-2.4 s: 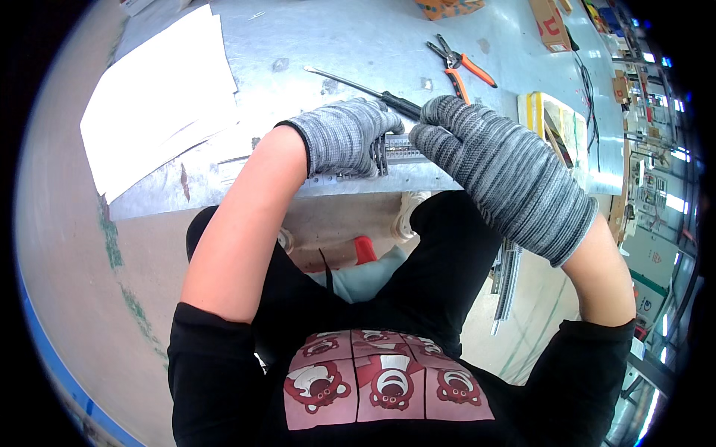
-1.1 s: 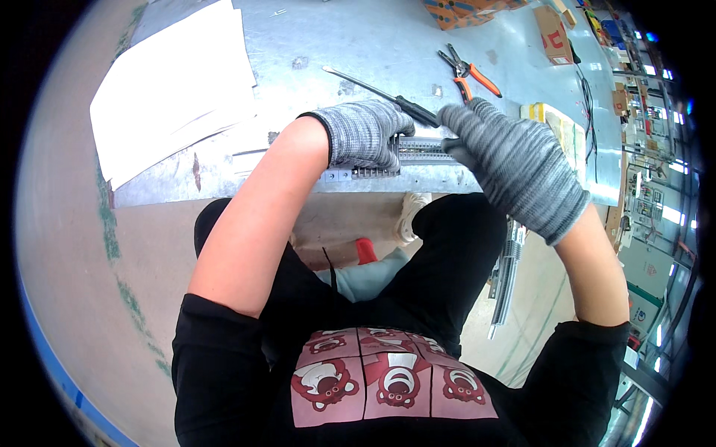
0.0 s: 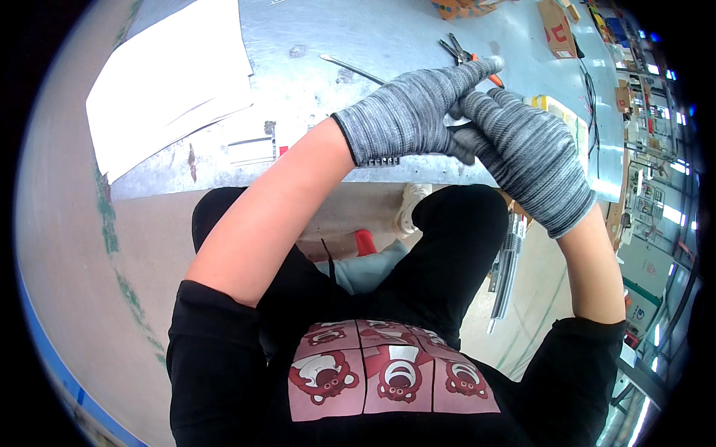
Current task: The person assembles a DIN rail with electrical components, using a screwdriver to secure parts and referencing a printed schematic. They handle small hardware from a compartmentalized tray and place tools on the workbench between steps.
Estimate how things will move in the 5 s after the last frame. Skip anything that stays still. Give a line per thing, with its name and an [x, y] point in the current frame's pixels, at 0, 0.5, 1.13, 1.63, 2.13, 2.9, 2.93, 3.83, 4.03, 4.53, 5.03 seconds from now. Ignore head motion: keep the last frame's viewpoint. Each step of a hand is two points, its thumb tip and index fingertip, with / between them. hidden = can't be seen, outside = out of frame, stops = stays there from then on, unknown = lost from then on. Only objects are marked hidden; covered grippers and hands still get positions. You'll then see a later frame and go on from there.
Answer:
DIN rail with breakers and terminal blocks: [392, 160] [392, 160] [392, 160] [392, 160] [392, 160] [413, 139] [413, 140] [412, 140] [403, 160] stops
left hand: [478, 149]/[501, 66] [472, 152]/[490, 75] [462, 156]/[480, 91] [468, 148]/[494, 77] [422, 141]/[439, 93] [395, 155]/[415, 121] [395, 155]/[415, 122] [404, 150]/[418, 116] [450, 139]/[470, 91] [474, 153]/[497, 61] [481, 150]/[505, 61]
right hand: [469, 144]/[466, 107] [473, 141]/[463, 113] [462, 138]/[450, 107] [478, 143]/[455, 112] [461, 143]/[463, 130] [491, 153]/[479, 138] [490, 153]/[479, 138] [478, 160]/[465, 141] [467, 159]/[462, 134] [466, 132]/[469, 99] [481, 141]/[470, 108]

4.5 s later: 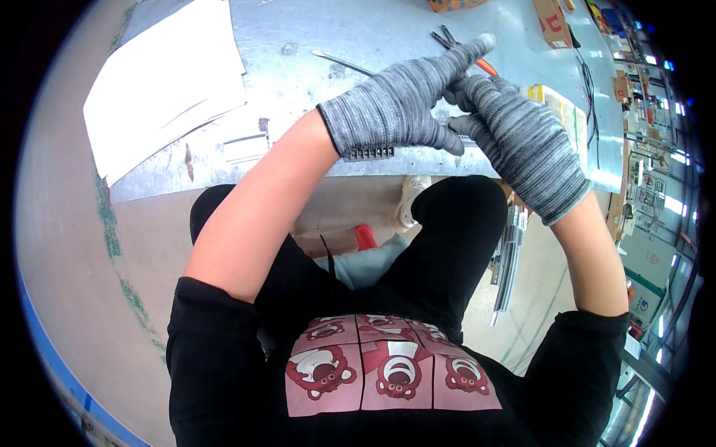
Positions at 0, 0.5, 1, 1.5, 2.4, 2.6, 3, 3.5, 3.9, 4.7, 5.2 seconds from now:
left hand: [466, 141]/[484, 48] [473, 138]/[492, 47] [462, 141]/[489, 48] [468, 146]/[491, 72] [468, 135]/[484, 69] [465, 142]/[487, 64] [462, 141]/[478, 84] [471, 146]/[485, 71] [470, 140]/[486, 74] [361, 47]/[364, 24] [329, 99]/[337, 68]
right hand: [456, 121]/[458, 88] [472, 129]/[459, 96] [457, 137]/[448, 101] [469, 136]/[453, 102] [466, 123]/[451, 92] [462, 132]/[449, 99] [476, 144]/[466, 116] [469, 130]/[458, 104] [469, 125]/[456, 95] [472, 134]/[481, 130] [433, 76]/[434, 63]

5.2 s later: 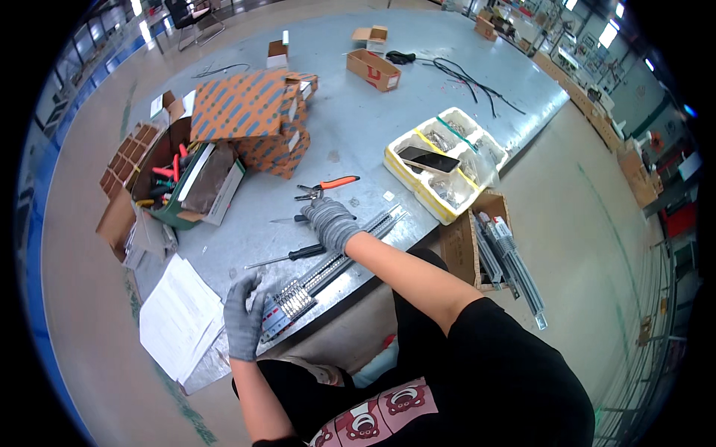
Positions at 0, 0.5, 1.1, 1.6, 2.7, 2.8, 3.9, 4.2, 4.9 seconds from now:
black smartphone: [428, 160] [428, 160] [433, 152] [467, 141] [455, 142] [459, 141] [421, 159] stops
small gray plastic parts: hidden hidden hidden [411, 165] [405, 163] [404, 162] [367, 245] [358, 290] hidden
left hand: [259, 293]/[251, 276] [322, 265]/[316, 247] [388, 192]/[384, 184] [413, 152]/[414, 159] [406, 148]/[406, 160] [406, 150]/[406, 160] [362, 232]/[365, 237] [354, 295]/[359, 294] [253, 298]/[257, 288]
right hand: [315, 223]/[310, 212] [452, 203]/[451, 197] [434, 165]/[451, 146] [472, 162]/[487, 146] [461, 162]/[477, 147] [463, 161]/[480, 147] [404, 223]/[403, 209] [365, 288]/[364, 286] [316, 275]/[326, 270]

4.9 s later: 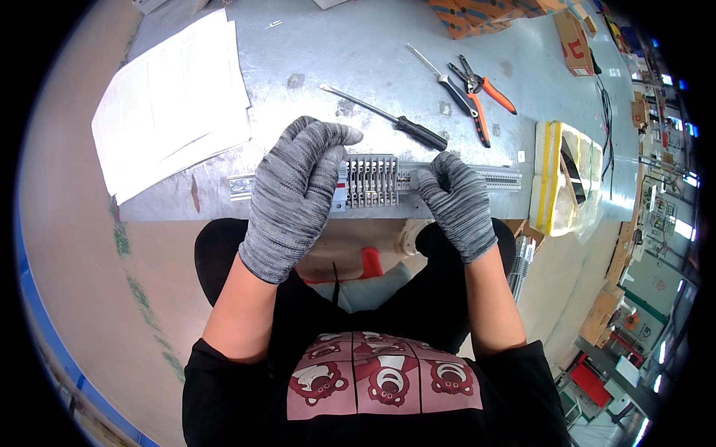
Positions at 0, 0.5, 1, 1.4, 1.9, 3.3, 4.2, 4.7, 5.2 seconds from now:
left hand: [334, 151]/[351, 140] [335, 154]/[353, 142] [337, 158]/[355, 143] [347, 157]/[360, 141] [397, 193]/[398, 177] [355, 161]/[361, 146] [361, 161]/[367, 144] [324, 207]/[333, 144] [392, 177]/[389, 119]
right hand: [419, 175]/[431, 179] [415, 172]/[427, 178] [418, 178]/[433, 190] [429, 174]/[435, 183] [419, 202]/[413, 192] [420, 179]/[430, 180] [418, 176]/[435, 177] [452, 188]/[460, 157] [498, 221]/[509, 204]

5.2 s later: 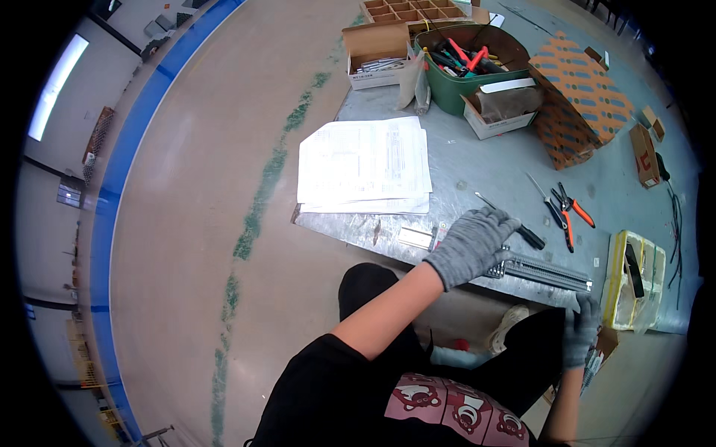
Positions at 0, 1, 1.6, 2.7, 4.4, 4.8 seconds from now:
left hand: [508, 254]/[511, 219] [416, 229]/[399, 197] [418, 230]/[399, 197] [419, 227]/[399, 197] [481, 216]/[474, 207] [501, 233]/[495, 224]
right hand: [571, 310]/[580, 295] [583, 323]/[581, 324] [584, 325]/[582, 324] [585, 325]/[582, 326] [576, 313]/[576, 311] [532, 396]/[545, 362]

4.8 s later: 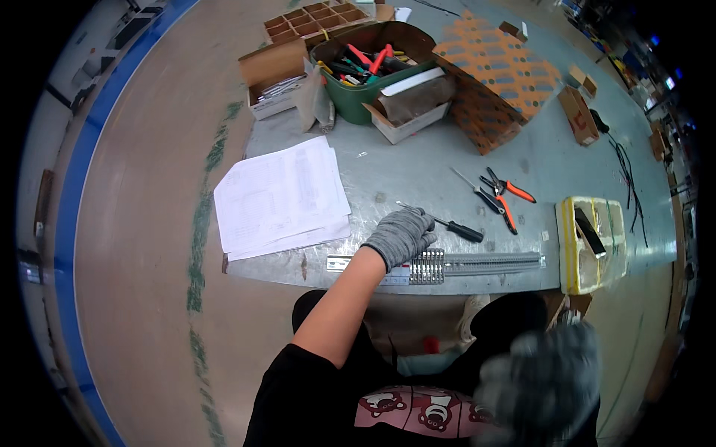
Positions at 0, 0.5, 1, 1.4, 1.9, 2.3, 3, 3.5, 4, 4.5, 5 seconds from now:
left hand: [435, 237]/[428, 228] [421, 222]/[414, 215] [428, 224]/[419, 216] [431, 222]/[421, 214] [427, 224]/[419, 215] [427, 224]/[417, 215] [426, 223]/[417, 214] [429, 224]/[422, 216] [429, 224]/[423, 216] [429, 222]/[421, 215] [424, 221]/[415, 213]
right hand: [486, 420]/[492, 388] [463, 319]/[444, 272] [460, 308]/[438, 235] [593, 299]/[577, 248] [428, 137]/[420, 119] [412, 116]/[401, 94] [425, 108]/[423, 101] [414, 118]/[413, 96] [398, 112]/[419, 107] [429, 99]/[432, 94] [409, 121]/[422, 110]

